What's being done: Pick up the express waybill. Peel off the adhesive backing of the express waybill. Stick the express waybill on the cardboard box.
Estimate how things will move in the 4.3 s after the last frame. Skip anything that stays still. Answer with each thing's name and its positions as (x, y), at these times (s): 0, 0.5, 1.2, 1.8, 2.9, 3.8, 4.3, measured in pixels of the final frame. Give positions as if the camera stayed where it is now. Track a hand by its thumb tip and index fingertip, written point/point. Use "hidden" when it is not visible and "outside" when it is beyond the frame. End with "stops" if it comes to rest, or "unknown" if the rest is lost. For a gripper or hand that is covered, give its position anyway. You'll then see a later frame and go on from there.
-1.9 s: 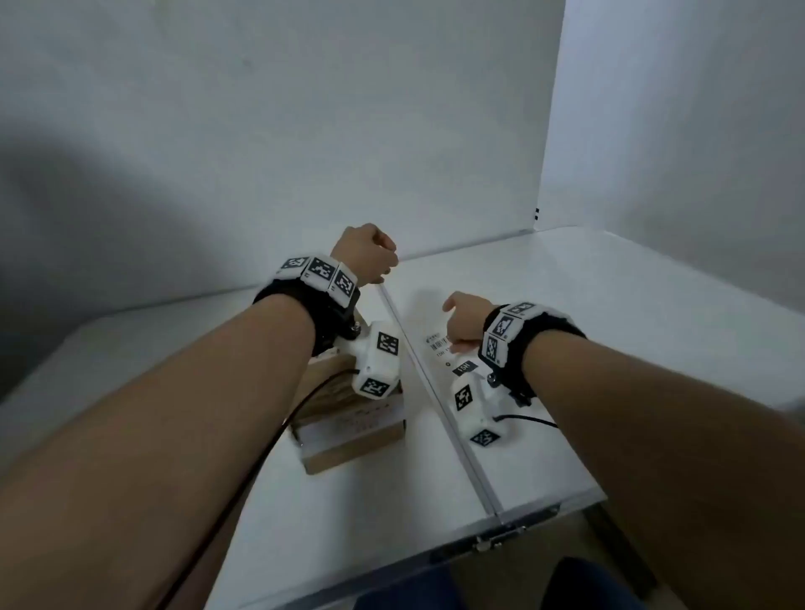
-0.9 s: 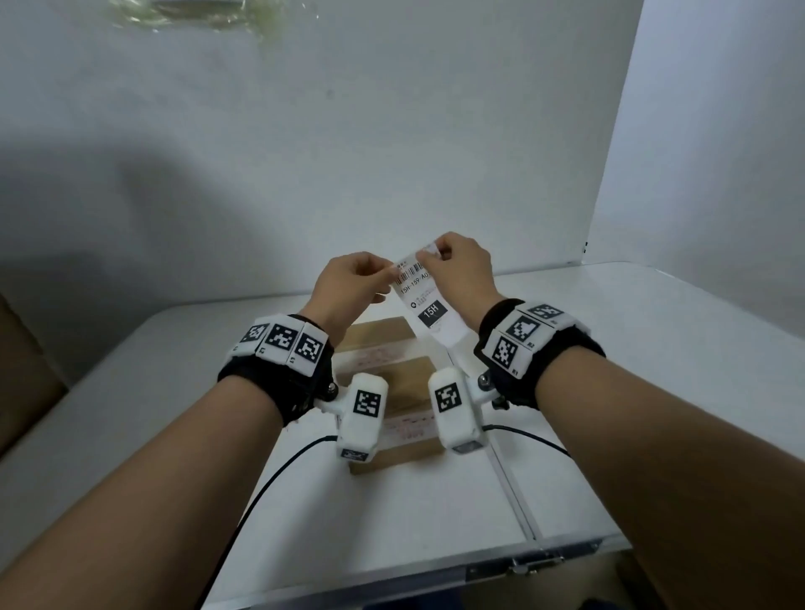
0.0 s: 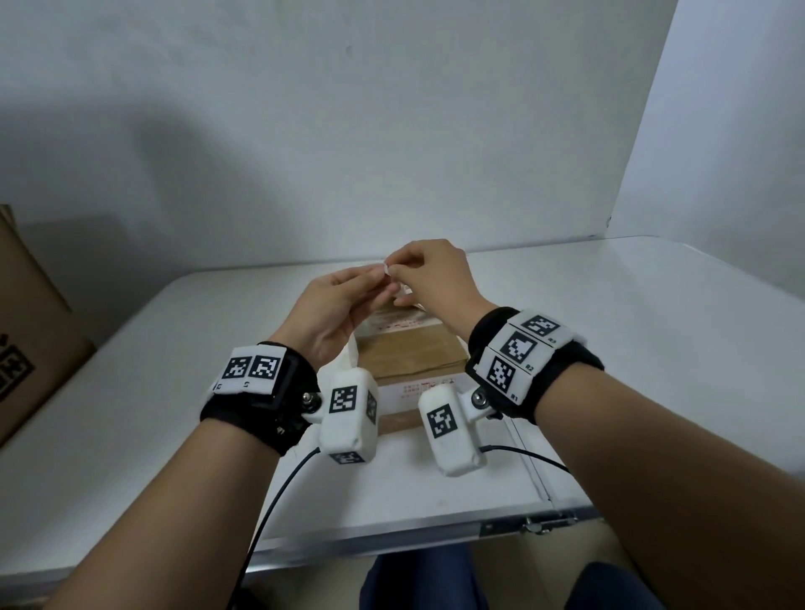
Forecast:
white printed express waybill: (400, 287) (396, 294) (398, 299) (393, 281) (412, 310) (416, 273) (451, 275)
translucent white backing sheet: hidden hidden hidden hidden hidden (343, 280) (285, 301)
left hand: (380, 274)/(391, 271) (375, 276)/(385, 278) (376, 274)/(385, 282) (371, 281)/(375, 290) (398, 256)/(378, 272) (315, 279)/(309, 286) (263, 311)/(263, 311)
right hand: (393, 268)/(385, 265) (386, 269)/(378, 265) (384, 269)/(377, 269) (408, 271)/(405, 270) (395, 243)/(390, 266) (446, 265)/(442, 269) (470, 267)/(468, 266)

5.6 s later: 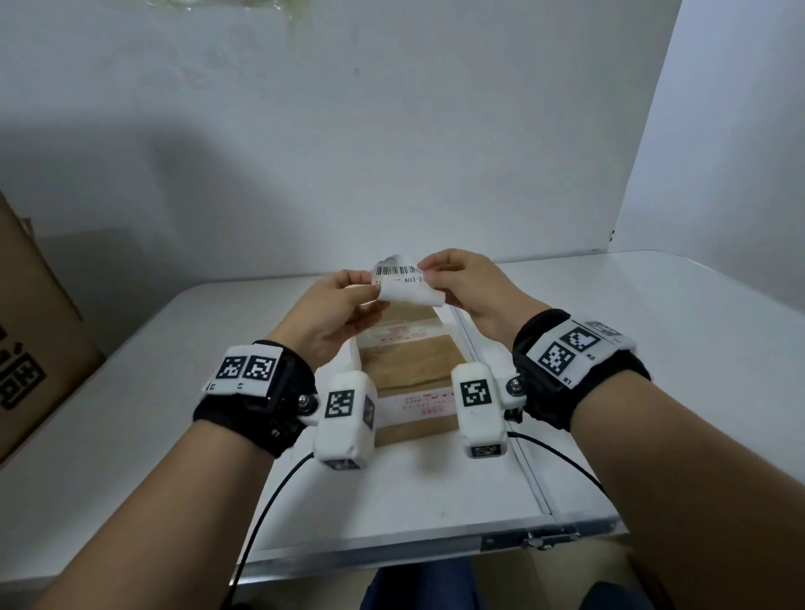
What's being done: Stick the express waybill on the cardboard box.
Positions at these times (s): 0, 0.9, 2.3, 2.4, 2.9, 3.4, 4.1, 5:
white printed express waybill: (405, 282) (405, 310) (418, 314) (417, 315) (413, 317) (420, 321) (415, 320) (409, 322)
left hand: (380, 288)/(377, 281) (372, 308)/(360, 300) (394, 334)/(402, 321) (395, 335)/(402, 323) (404, 343)/(414, 318) (408, 347)/(404, 336) (406, 343)/(408, 339) (407, 350)/(411, 339)
right hand: (424, 280)/(418, 270) (427, 303)/(445, 293) (421, 301)/(424, 311) (422, 302)/(424, 312) (422, 301)/(424, 312) (419, 303)/(425, 316) (415, 301)/(419, 310) (419, 303)/(431, 299)

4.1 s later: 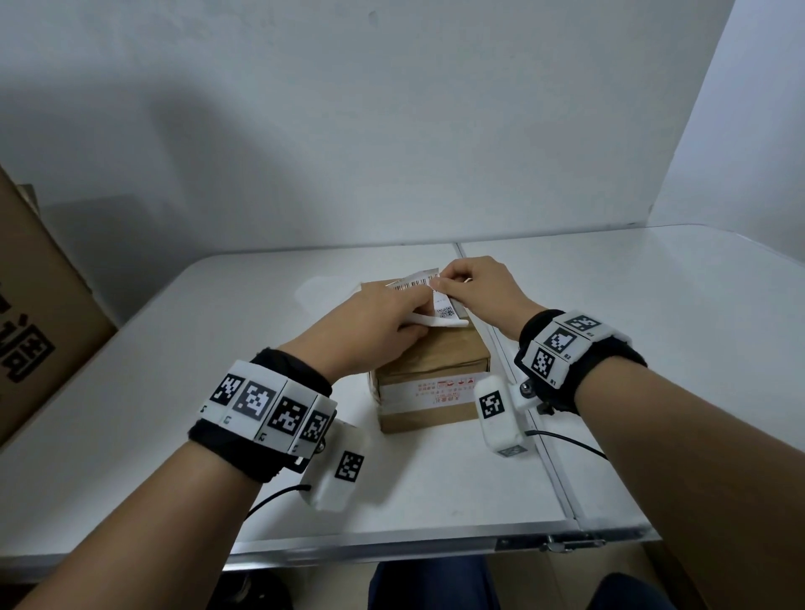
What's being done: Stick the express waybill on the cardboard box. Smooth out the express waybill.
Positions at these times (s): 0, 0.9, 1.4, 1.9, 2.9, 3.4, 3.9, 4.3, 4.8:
white printed express waybill: (431, 299) (425, 302) (422, 306) (422, 308) (425, 306) (419, 313) (422, 313) (427, 306) (430, 292)
small taped cardboard box: (428, 353) (428, 353) (428, 353) (428, 353) (419, 353) (418, 352) (421, 355) (422, 351) (432, 337)
left hand: (421, 325)/(423, 321) (422, 333)/(426, 321) (421, 341)/(423, 328) (420, 342)/(418, 332) (413, 342)/(411, 324) (411, 344)/(403, 329) (415, 345)/(407, 325) (416, 374)/(409, 323) (428, 349)/(410, 306)
right hand: (432, 278)/(437, 288) (436, 281)/(450, 276) (429, 272)/(402, 302) (427, 267)/(404, 285) (440, 282)/(444, 289) (407, 267)/(390, 297) (411, 273)/(396, 281) (443, 269)/(425, 278) (469, 273)/(435, 297)

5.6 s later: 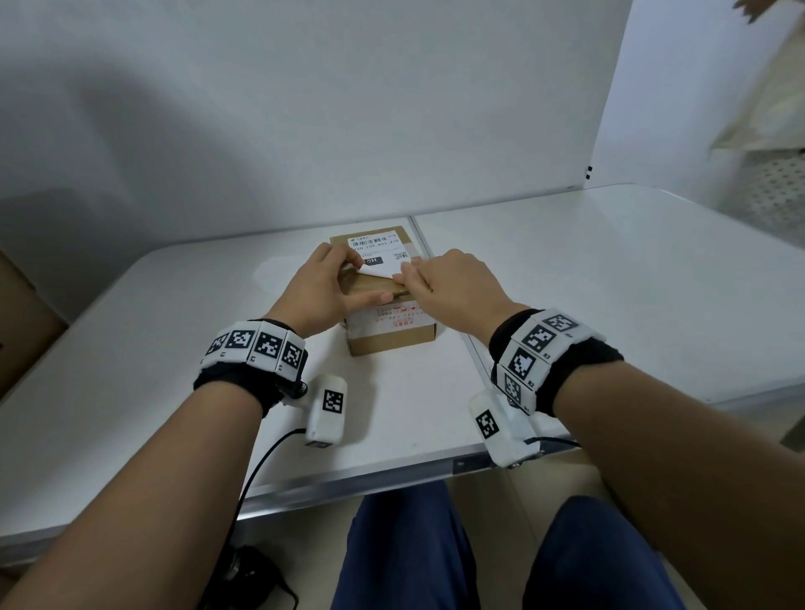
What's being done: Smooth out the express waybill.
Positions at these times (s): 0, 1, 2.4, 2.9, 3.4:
left hand: (385, 298)/(361, 269) (378, 298)/(355, 258) (373, 301)/(368, 277) (369, 302)/(363, 296) (370, 301)/(365, 292)
right hand: (407, 261)/(418, 287) (366, 268)/(362, 259) (388, 267)/(410, 301) (388, 269)/(411, 304) (394, 262)/(430, 297)

